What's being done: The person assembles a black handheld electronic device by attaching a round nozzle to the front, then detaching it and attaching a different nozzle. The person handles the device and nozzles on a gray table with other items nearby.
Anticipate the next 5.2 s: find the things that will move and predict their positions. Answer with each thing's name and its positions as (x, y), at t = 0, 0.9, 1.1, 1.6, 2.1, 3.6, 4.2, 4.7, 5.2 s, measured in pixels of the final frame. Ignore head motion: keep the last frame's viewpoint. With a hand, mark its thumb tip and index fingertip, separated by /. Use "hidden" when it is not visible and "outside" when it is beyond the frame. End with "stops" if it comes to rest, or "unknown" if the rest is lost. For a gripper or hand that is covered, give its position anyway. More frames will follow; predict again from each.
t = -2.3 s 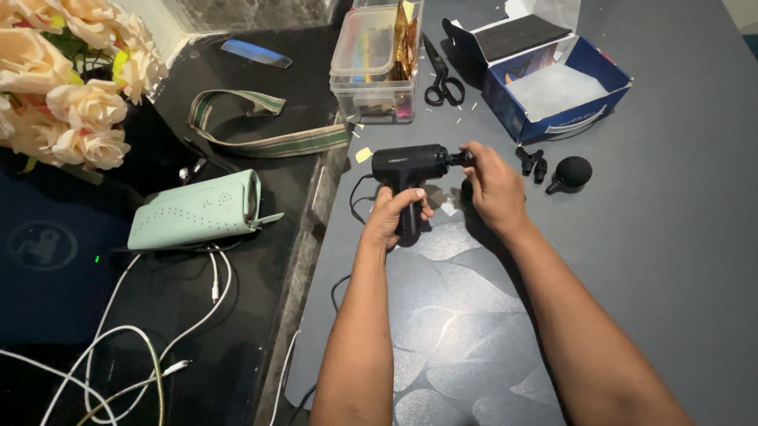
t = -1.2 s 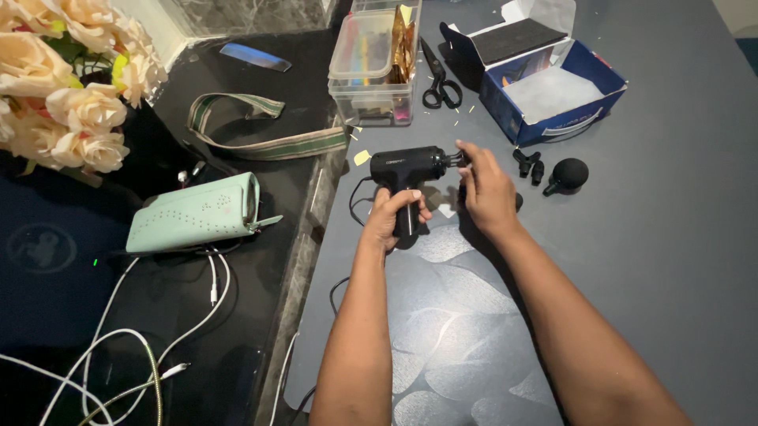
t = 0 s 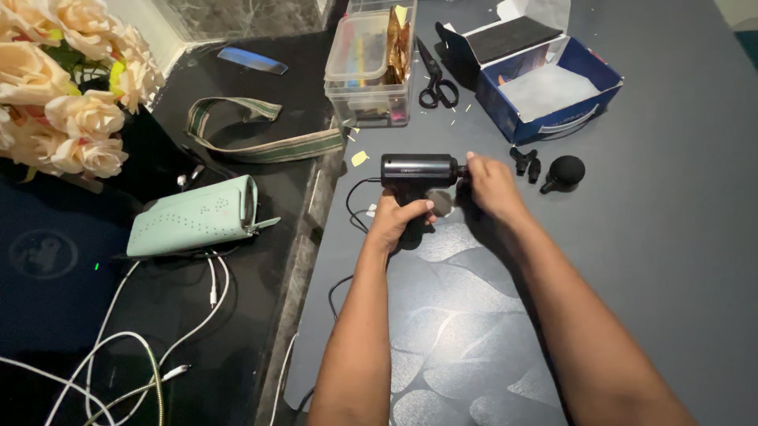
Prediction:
black corded massage gun: (418, 173) (462, 184) (454, 184) (465, 189) (435, 177) (406, 169) (458, 193) stops
left hand: (429, 203)/(428, 192) (467, 204)/(460, 197) (463, 201)/(454, 192) (476, 211)/(464, 196) (449, 195)/(444, 187) (425, 182)/(423, 182) (461, 217)/(456, 203) stops
right hand: (469, 152)/(473, 173) (598, 144)/(542, 119) (585, 141)/(527, 119) (585, 139)/(527, 116) (540, 141)/(476, 124) (502, 148)/(448, 134) (556, 135)/(502, 121) (545, 135)/(506, 125) (542, 146)/(510, 149)

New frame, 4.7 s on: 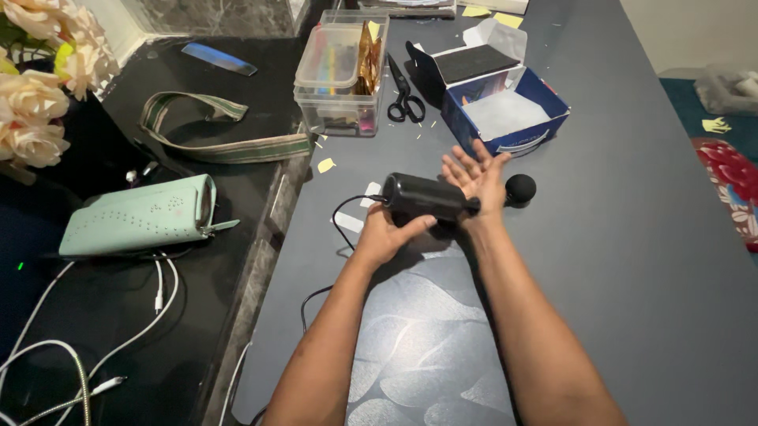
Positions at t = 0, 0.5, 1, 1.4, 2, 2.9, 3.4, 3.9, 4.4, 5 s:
black corded massage gun: (425, 199) (429, 200) (435, 207) (431, 212) (423, 201) (417, 190) (431, 200) (427, 198) (401, 189) (387, 183)
left hand: (432, 221)/(426, 204) (436, 223)/(429, 208) (443, 234)/(434, 215) (440, 237)/(426, 206) (430, 225)/(422, 209) (433, 207)/(424, 209) (438, 222)/(430, 216) (439, 221)/(426, 211) (418, 204)/(404, 198) (405, 196)/(400, 203)
right hand: (510, 153)/(475, 141) (506, 163)/(477, 164) (514, 164)/(478, 165) (520, 158)/(475, 152) (518, 155)/(468, 133) (500, 160)/(459, 136) (543, 161)/(499, 127) (540, 162)/(500, 130) (516, 159)/(478, 127) (498, 158)/(444, 142)

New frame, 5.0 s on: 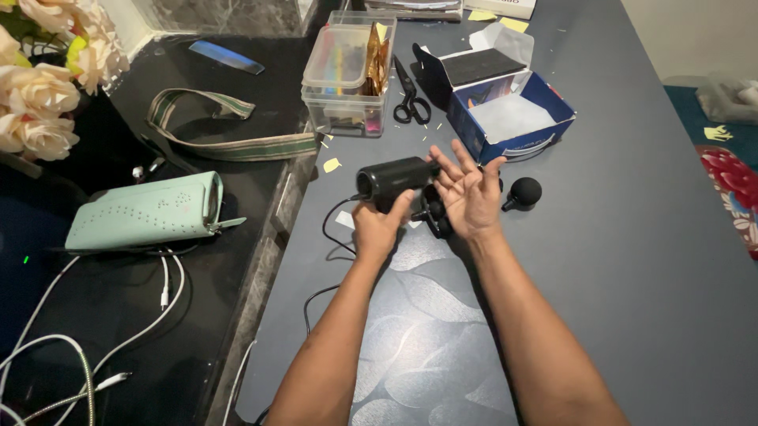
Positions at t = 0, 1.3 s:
black corded massage gun: (393, 181) (418, 187)
left hand: (411, 194)/(405, 201) (428, 208)/(420, 198)

